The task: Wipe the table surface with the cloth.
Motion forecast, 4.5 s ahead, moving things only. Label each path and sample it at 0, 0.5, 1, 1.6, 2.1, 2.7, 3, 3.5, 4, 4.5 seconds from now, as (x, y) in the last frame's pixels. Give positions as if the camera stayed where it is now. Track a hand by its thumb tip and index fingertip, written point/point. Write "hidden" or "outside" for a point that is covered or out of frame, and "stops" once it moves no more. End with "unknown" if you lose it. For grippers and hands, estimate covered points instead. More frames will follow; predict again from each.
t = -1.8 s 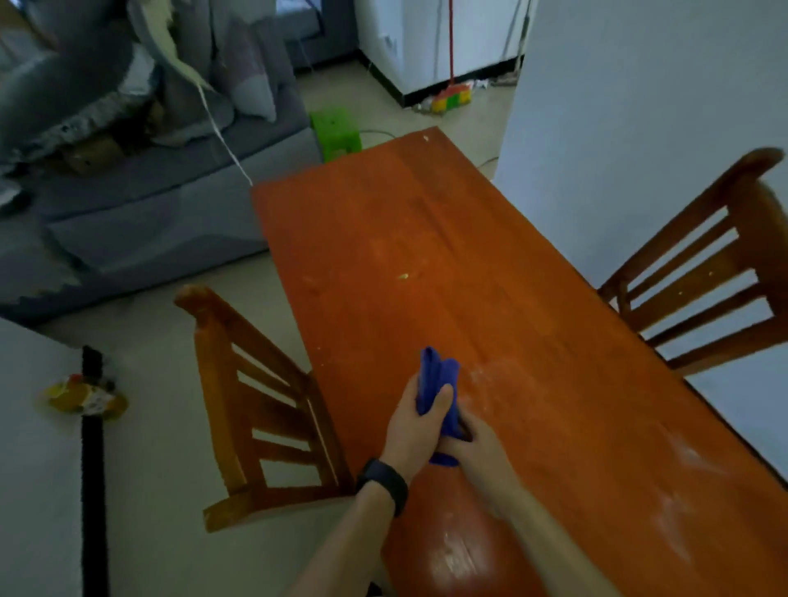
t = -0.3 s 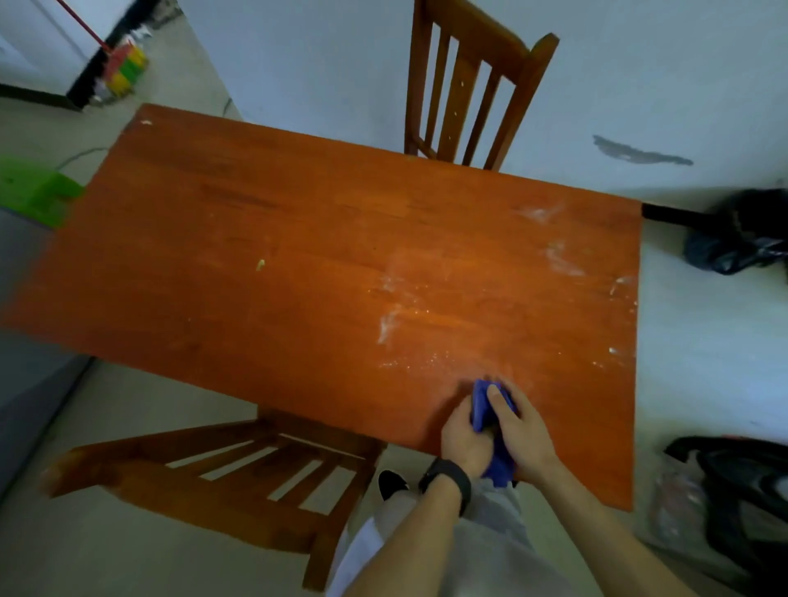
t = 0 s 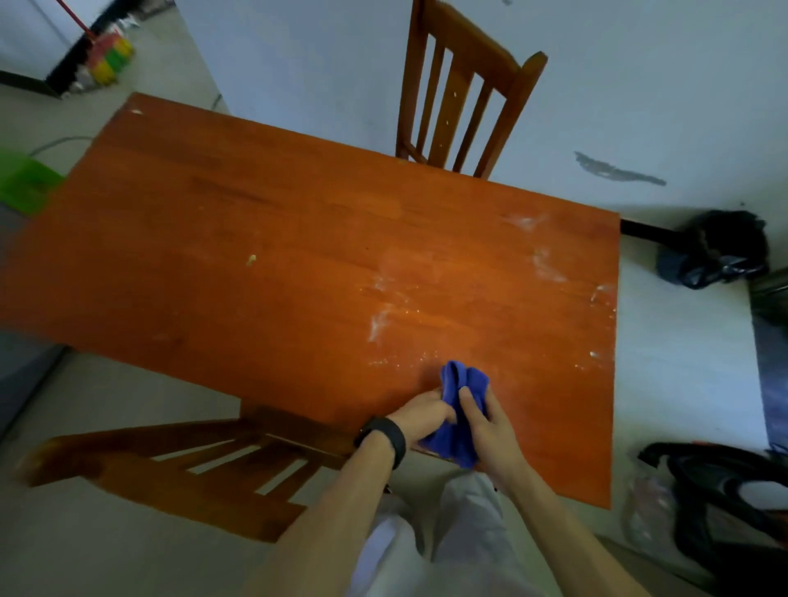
blue cleaning cloth: (459, 409) (334, 363) (329, 334) (306, 293) (342, 270) (374, 240) (478, 215) (495, 200) (539, 199) (536, 199)
left hand: (454, 420)/(467, 411) (300, 339)/(284, 314) (271, 336)/(268, 314) (248, 334)/(241, 311) (252, 333)/(241, 307) (356, 255)/(341, 229) (364, 244)/(351, 223) (366, 247)/(354, 229) (464, 197)/(458, 176) (466, 197)/(457, 178)
right hand: (458, 389)/(453, 387) (313, 393)/(325, 353) (331, 358)/(330, 324) (319, 320)/(304, 284) (357, 293)/(343, 261) (382, 258)/(375, 223) (478, 236)/(485, 203) (494, 222)/(502, 187) (536, 220)/(550, 188) (534, 222)/(535, 186)

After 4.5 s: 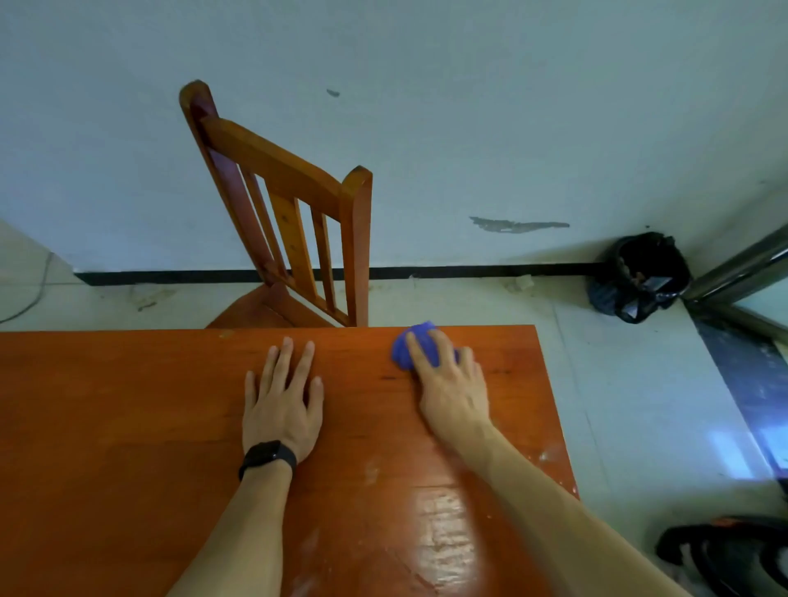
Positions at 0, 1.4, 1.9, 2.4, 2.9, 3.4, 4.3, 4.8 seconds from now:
blue cleaning cloth: (421, 347) (415, 386) (406, 388) (350, 423) (375, 466) outside (314, 569) (427, 549)
left hand: (319, 376)/(305, 341) (317, 376)/(303, 343) (306, 392)/(303, 358) (145, 532)/(158, 481) (148, 528)/(158, 480) outside outside outside/(183, 544)
right hand: (429, 379)/(414, 331) (426, 427)/(415, 370) (417, 434)/(417, 372) (357, 467)/(360, 411) (373, 501)/(384, 449) outside outside/(310, 555) outside/(438, 531)

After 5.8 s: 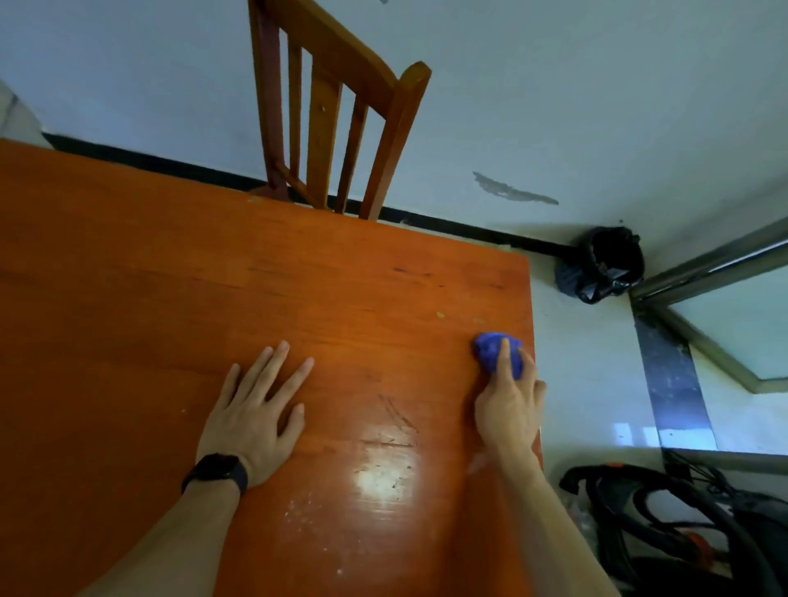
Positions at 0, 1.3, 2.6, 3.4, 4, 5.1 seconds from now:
blue cleaning cloth: (499, 353) (559, 362) (399, 401) (556, 448) (515, 491) (148, 412)
left hand: (299, 403)/(305, 358) (300, 400)/(302, 358) (301, 403)/(302, 359) (298, 402)/(303, 357) (212, 454)/(216, 402) (25, 481)/(13, 427)
right hand: (500, 383)/(505, 341) (544, 399)/(562, 354) (412, 427)/(408, 380) (572, 485)/(582, 446) (506, 530)/(539, 496) (171, 447)/(158, 397)

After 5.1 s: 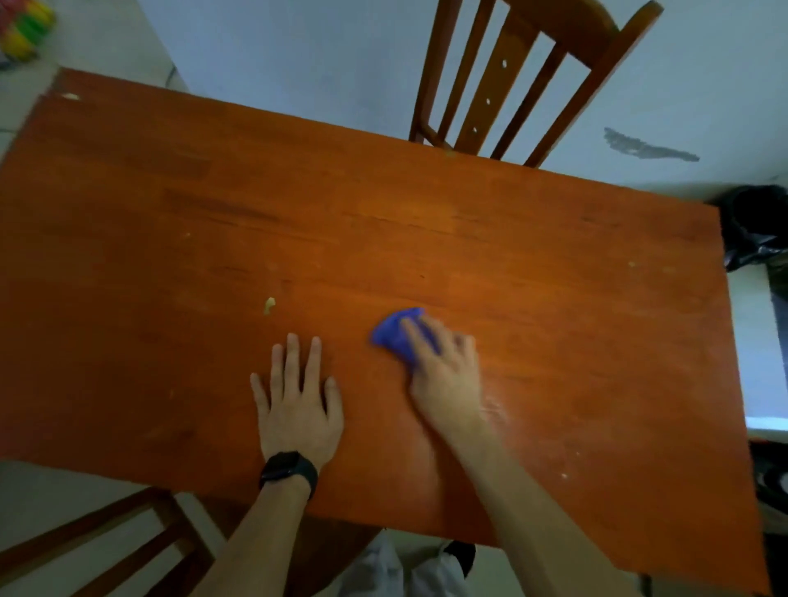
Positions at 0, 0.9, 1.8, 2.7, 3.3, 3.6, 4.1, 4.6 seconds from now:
blue cleaning cloth: (404, 335) (502, 328) (551, 457) (576, 472) (581, 416) (757, 427) (786, 505) (668, 520)
left hand: (329, 378)/(310, 339) (325, 377)/(306, 336) (332, 384)/(317, 348) (544, 464)/(539, 411) (545, 449)/(527, 403) (547, 448)/(539, 402) stops
right hand: (423, 364)/(412, 323) (498, 355)/(503, 328) (567, 502)/(567, 446) (577, 512)/(578, 455) (585, 450)/(580, 401) (735, 453)/(776, 419) (786, 535)/outside (675, 573)/(671, 509)

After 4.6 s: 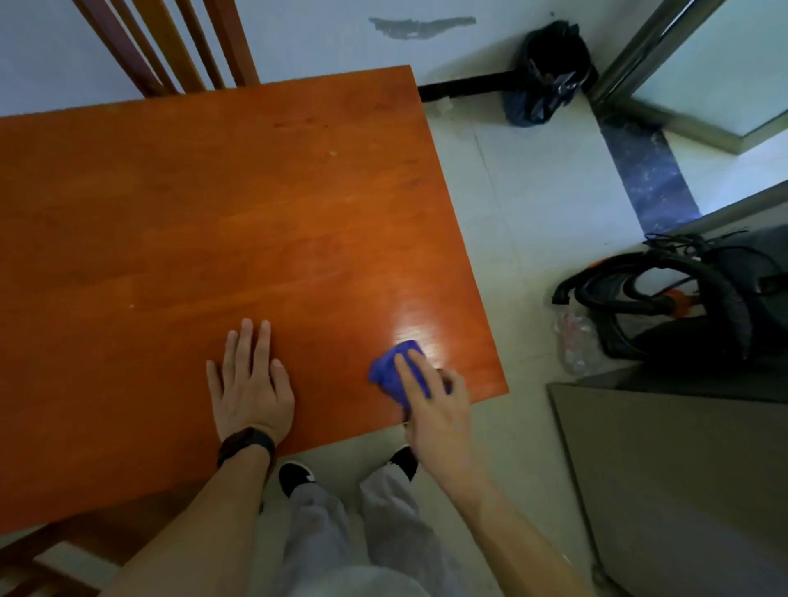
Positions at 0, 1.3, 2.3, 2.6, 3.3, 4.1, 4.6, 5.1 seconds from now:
blue cleaning cloth: (403, 372) (252, 258) (379, 285) (422, 348) outside (127, 464) (411, 404) (586, 396)
left hand: (275, 361)/(260, 324) (273, 363)/(255, 326) (269, 363)/(255, 322) (269, 366)/(253, 329) outside (92, 488)/(86, 437) (234, 486)/(229, 432) (484, 437)/(472, 414)
right hand: (416, 412)/(403, 362) (282, 278)/(249, 243) (394, 312)/(386, 263) (434, 385)/(432, 338) (8, 498)/outside (149, 492)/(122, 440) (416, 444)/(420, 386) (607, 421)/(583, 392)

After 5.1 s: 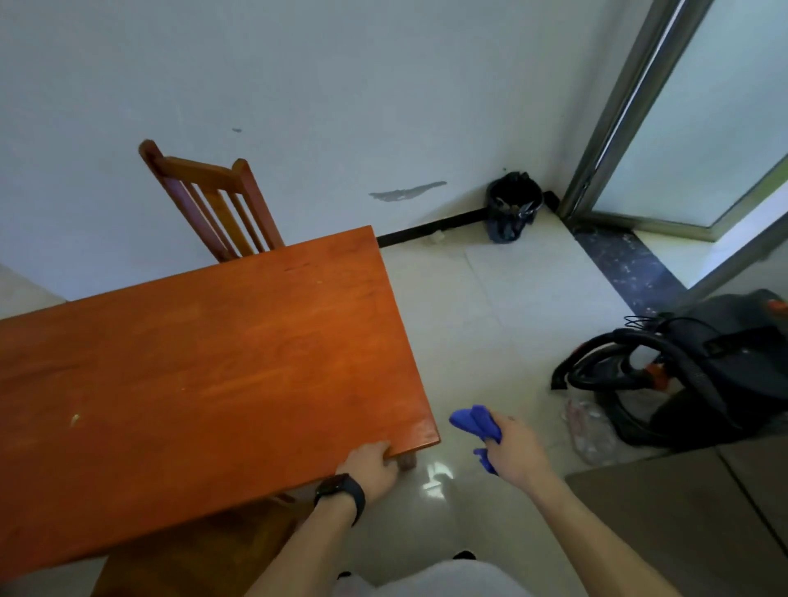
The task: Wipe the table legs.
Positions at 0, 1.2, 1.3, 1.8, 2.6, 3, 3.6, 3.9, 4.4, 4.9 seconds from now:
blue cleaning cloth: (478, 428) (474, 247) (464, 233) (469, 188) (456, 187) (440, 190) (429, 255) (403, 275) (375, 274) (380, 272)
left hand: (395, 460)/(395, 448) (456, 248)/(448, 249) (453, 230)/(451, 234) (460, 186)/(456, 190) (446, 186)/(441, 192) (448, 204)/(442, 204) (419, 275)/(394, 278) (394, 285)/(380, 279) (383, 289)/(383, 282) (379, 298)/(364, 297)
right hand: (493, 447)/(477, 426) (487, 222)/(480, 217) (471, 220)/(463, 216) (471, 182)/(452, 178) (448, 186)/(428, 185) (436, 189)/(419, 196) (425, 254)/(407, 253) (403, 273)/(386, 265) (377, 279)/(369, 266) (381, 275)/(376, 266)

